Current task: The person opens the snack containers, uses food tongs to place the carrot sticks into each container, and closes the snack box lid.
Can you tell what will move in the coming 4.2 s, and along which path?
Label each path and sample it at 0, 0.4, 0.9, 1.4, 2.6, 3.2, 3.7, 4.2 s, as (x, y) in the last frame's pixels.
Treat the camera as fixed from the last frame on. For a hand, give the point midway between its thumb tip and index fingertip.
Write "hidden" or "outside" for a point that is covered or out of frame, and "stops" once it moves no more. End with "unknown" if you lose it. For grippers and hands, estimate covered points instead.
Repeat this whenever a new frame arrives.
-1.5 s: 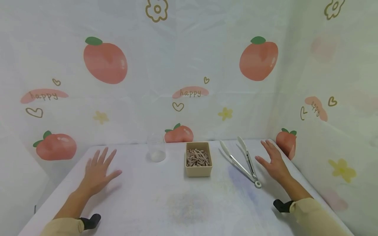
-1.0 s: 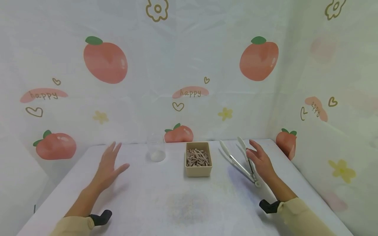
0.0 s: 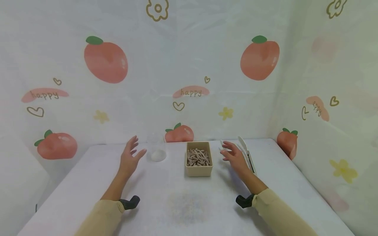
clear plastic jar: (157, 149) (157, 149) (157, 149) (157, 148) (162, 152) (168, 156) (173, 157) (175, 158)
clear round lid: (157, 138) (157, 138) (157, 138) (156, 137) (161, 142) (166, 146) (171, 147) (174, 149)
left hand: (138, 143) (147, 141) (151, 140) (152, 140) (159, 146) (165, 150) (171, 151) (174, 152)
right hand: (221, 147) (211, 148) (207, 153) stops

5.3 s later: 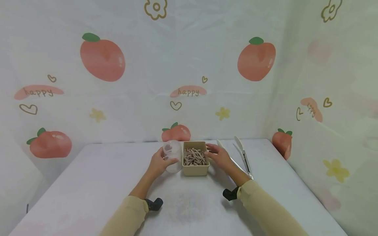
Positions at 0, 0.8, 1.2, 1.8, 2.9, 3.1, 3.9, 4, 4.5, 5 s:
right hand: (204, 150) (192, 130) (181, 132) (166, 148) stops

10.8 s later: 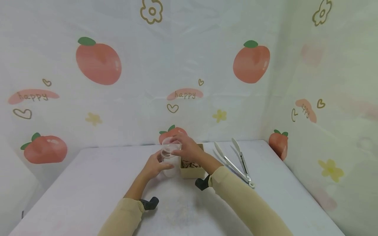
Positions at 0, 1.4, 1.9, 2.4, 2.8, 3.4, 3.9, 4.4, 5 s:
clear round lid: (171, 146) (188, 161) (188, 172) (189, 186) (191, 193) stops
right hand: (169, 148) (181, 165) (187, 177) (189, 188) (190, 194) (193, 199) (194, 199) (204, 189) (221, 176)

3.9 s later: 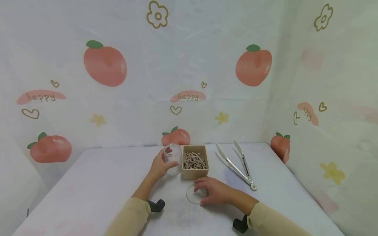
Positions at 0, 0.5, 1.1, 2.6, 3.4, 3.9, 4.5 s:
white and steel food tongs: (239, 166) (239, 166) (239, 166) (237, 165) (239, 164) (240, 157) (238, 148)
right hand: (196, 200) (207, 190) (224, 177) (247, 176) (252, 173) (251, 161) (248, 145)

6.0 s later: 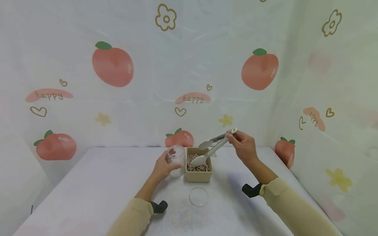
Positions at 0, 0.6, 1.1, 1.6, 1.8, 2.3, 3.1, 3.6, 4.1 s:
white and steel food tongs: (214, 146) (208, 150) (208, 152) (209, 152) (209, 151) (212, 149) (216, 150) stops
right hand: (226, 135) (213, 139) (206, 146) (204, 151) (204, 151) (208, 147) (212, 150) (213, 149) (214, 147)

